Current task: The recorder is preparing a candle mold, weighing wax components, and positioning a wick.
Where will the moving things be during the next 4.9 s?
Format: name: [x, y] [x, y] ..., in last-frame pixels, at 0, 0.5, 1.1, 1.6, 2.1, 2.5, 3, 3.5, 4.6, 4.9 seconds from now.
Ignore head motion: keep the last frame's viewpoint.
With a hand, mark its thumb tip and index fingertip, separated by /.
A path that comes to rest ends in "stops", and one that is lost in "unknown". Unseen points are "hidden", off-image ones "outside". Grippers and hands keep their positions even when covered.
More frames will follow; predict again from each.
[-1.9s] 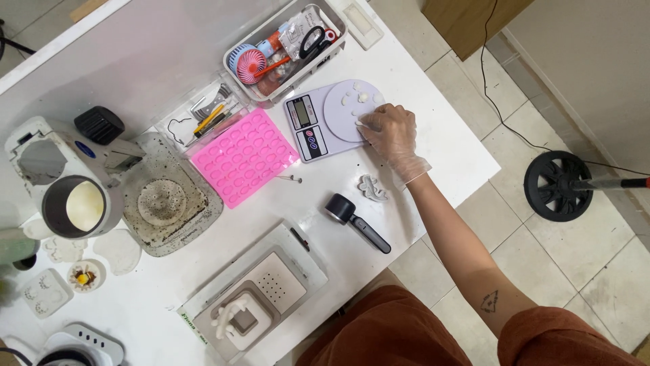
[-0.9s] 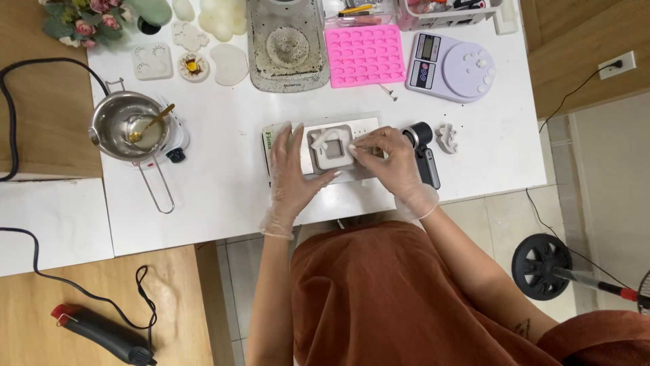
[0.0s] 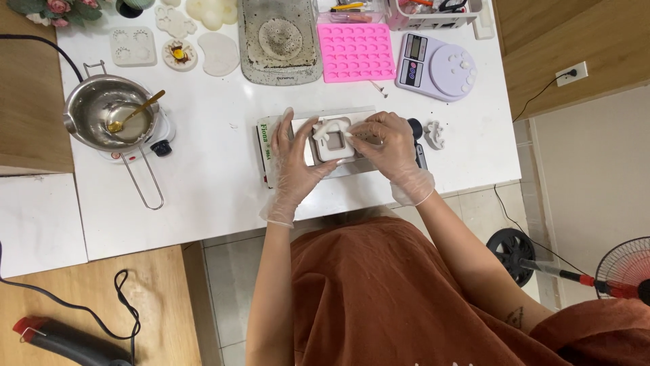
left hand: [343, 165]/[315, 121] [340, 164]/[310, 118] [340, 163]/[309, 118] [341, 162]/[308, 118] [342, 162]/[309, 118] [338, 161]/[308, 117] [339, 161]/[309, 119] [338, 161]/[308, 120] [339, 163]/[308, 123] [336, 171]/[301, 133]
right hand: [351, 139]/[354, 131] [353, 139]/[357, 128] [354, 137]/[358, 126] [352, 138]/[357, 126] [356, 141]/[359, 133] [357, 150]/[360, 143] [358, 149]/[360, 142] [357, 147]/[360, 141] [353, 147]/[359, 131] [340, 143]/[340, 135]

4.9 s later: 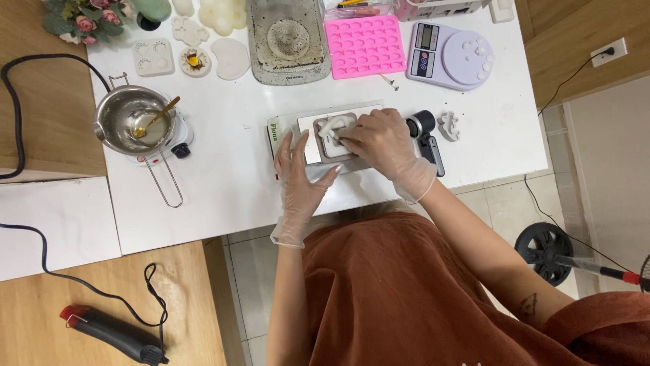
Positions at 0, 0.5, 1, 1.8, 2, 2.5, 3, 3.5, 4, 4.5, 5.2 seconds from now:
small white wax piece: hidden hidden [379, 157] [382, 157] [387, 157] [371, 150] [333, 138] [297, 151] [264, 126] [213, 147] [164, 156]
yellow-handled craft knife: [352, 2] [352, 2] [352, 2] [352, 2] [352, 2] [352, 2] [352, 2] [352, 2] [338, 5] outside outside
left hand: [342, 171]/[306, 133] [333, 173]/[302, 141] [365, 161]/[376, 145] [365, 164]/[373, 161] [379, 166]/[379, 159] [359, 153]/[370, 149] [328, 137]/[336, 129] [291, 153]/[299, 148] [256, 137]/[262, 124] [206, 153]/[211, 141] [153, 164]/[162, 153]
right hand: [345, 142]/[345, 135] [347, 142]/[349, 130] [379, 164]/[387, 150] [392, 175]/[405, 153] [387, 172]/[402, 148] [379, 161]/[387, 140] [350, 121]/[341, 95] [355, 36]/[346, 26] [351, 31]/[346, 25] outside [179, 168]/[166, 138]

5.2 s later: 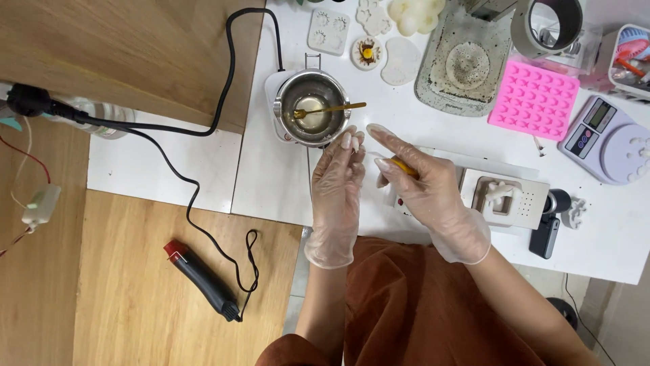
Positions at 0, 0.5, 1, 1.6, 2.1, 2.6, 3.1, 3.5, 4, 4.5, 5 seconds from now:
small white wax piece: [353, 140] [348, 140] [341, 137] [336, 134] stops
yellow-handled craft knife: [400, 166] [380, 142] [360, 128] [346, 117] [344, 114] [344, 115] [345, 112] [341, 107] [339, 103] [339, 108] [342, 112]
left hand: [342, 145]/[349, 133] [338, 142]/[345, 130] [331, 139]/[340, 127] [326, 137]/[334, 125] stops
right hand: [379, 167]/[378, 131] [366, 162]/[364, 130] [356, 158]/[353, 128] [354, 150]/[349, 127] [352, 148]/[346, 129] [351, 150]/[348, 134] [348, 148]/[344, 130] [345, 143]/[342, 125] [341, 140]/[340, 121] [346, 144]/[342, 125] [349, 148]/[344, 130]

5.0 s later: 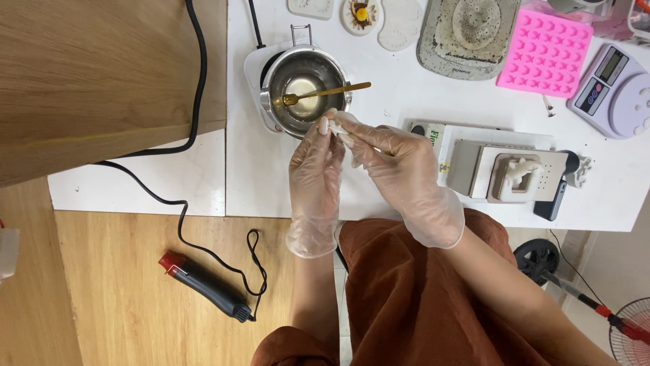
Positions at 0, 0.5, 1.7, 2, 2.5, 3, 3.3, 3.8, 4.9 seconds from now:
small white wax piece: [331, 124] [328, 122] [322, 124] [325, 121] [322, 122] [320, 120] [317, 120] stops
yellow-handled craft knife: [369, 145] [366, 146] [362, 147] [363, 145] [361, 145] [357, 139] [355, 132] [362, 129] [360, 123]
left hand: [318, 130]/[329, 114] [316, 127]/[329, 111] [312, 130]/[319, 114] [316, 128]/[322, 111] [312, 129]/[318, 112] [310, 127]/[315, 111] [307, 124]/[311, 109] [308, 121]/[312, 102] [312, 127]/[303, 103]
right hand: [351, 146]/[344, 125] [346, 143]/[344, 120] [342, 146]/[336, 119] [341, 141]/[337, 115] [341, 144]/[335, 115] [335, 134]/[331, 114] [336, 126]/[327, 116] [340, 133]/[333, 112] [338, 135]/[331, 105]

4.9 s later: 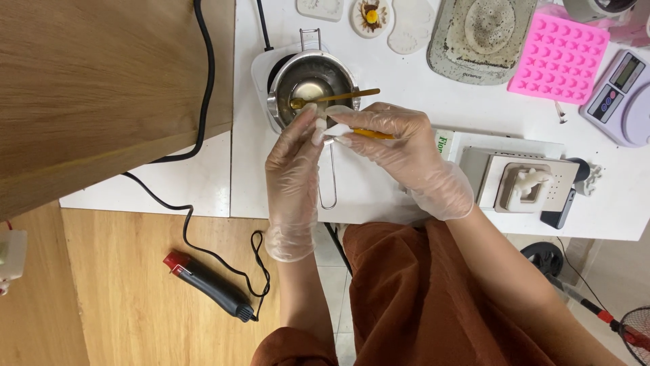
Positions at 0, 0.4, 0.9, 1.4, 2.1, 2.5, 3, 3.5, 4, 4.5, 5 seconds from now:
left hand: [318, 136]/[310, 110] [320, 139]/[312, 113] [315, 133]/[322, 118] [313, 130]/[323, 119] [318, 126]/[323, 111] [318, 125]/[322, 110] [318, 120]/[324, 107] [317, 118]/[320, 104] [313, 117]/[318, 105] [312, 119]/[311, 102] [310, 121]/[310, 99]
right hand: [345, 144]/[338, 114] [349, 145]/[341, 120] [348, 149]/[341, 123] [350, 146]/[349, 119] [348, 140]/[348, 119] [345, 140]/[342, 117] [343, 134]/[341, 114] [341, 128]/[337, 112] [343, 130]/[339, 113] [343, 127]/[342, 109] [341, 126]/[337, 107]

